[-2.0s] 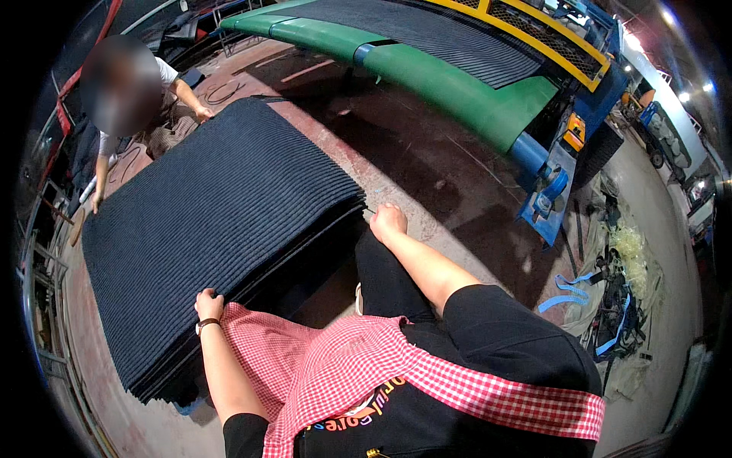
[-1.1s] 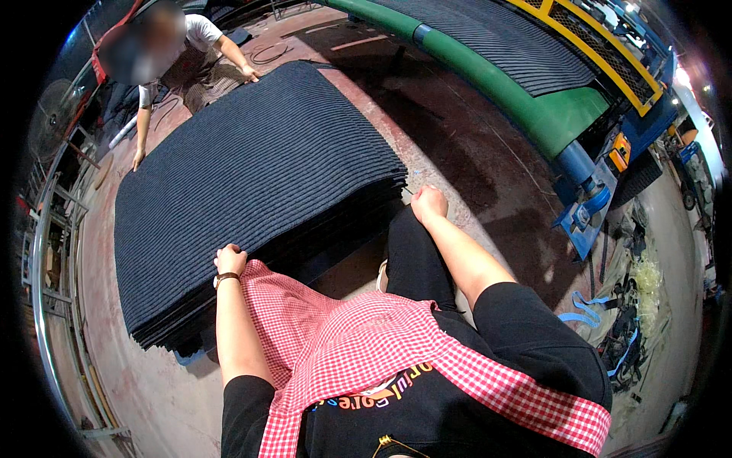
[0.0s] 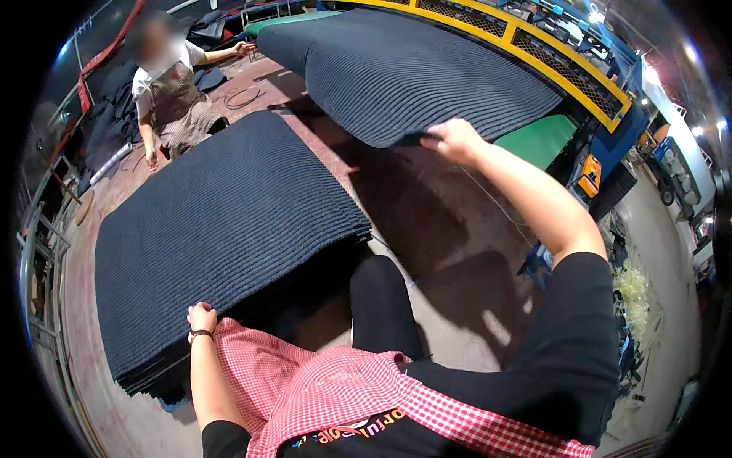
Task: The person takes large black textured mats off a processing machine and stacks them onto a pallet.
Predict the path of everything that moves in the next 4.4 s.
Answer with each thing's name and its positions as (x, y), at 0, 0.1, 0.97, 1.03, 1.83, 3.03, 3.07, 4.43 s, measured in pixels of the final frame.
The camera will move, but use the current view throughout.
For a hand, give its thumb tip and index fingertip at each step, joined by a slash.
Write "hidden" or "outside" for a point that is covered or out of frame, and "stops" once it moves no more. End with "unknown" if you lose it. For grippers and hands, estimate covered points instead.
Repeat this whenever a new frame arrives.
black ribbed mat: (417, 78) (421, 70) (466, 76) (471, 77) (432, 81) (140, 279) (137, 282) (178, 281)
left hand: (211, 309)/(208, 306) (210, 313)/(208, 310) (406, 115)/(400, 121) (423, 108)/(418, 117) (339, 84)/(336, 89) (163, 359)/(152, 343) (158, 351)/(147, 337) (146, 355)/(142, 359)
right hand: (431, 150)/(430, 142) (426, 120)/(437, 121) (521, 110)/(525, 115) (522, 113)/(531, 115) (480, 153)/(477, 109) (244, 301)/(225, 280) (244, 300)/(226, 280) (275, 289)/(277, 264)

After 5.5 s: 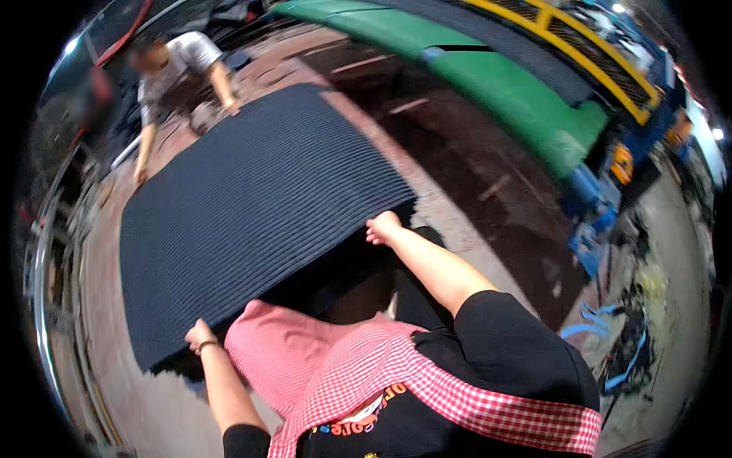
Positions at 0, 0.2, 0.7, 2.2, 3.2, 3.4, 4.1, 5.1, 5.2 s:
black ribbed mat: (252, 206) (240, 194) stops
black ribbed mat: (520, 48) (520, 48) (520, 48) (520, 48) (466, 61) (470, 62) (489, 37) (425, 78) (392, 86)
left hand: (188, 330)/(184, 339) (199, 297)/(185, 301) (268, 281)/(244, 270) (283, 283)/(263, 265) (278, 290)/(254, 273) (276, 284)/(252, 269) (411, 100)/(397, 85) (293, 51)/(282, 52) (255, 66)/(245, 67)
right hand: (351, 217)/(352, 223) (384, 213)/(388, 216) (413, 234)/(420, 235) (453, 185)/(456, 182) (497, 152)/(481, 136) (489, 137)/(483, 128) (558, 81)/(550, 79) (491, 118)/(483, 87) (464, 121)/(449, 92)

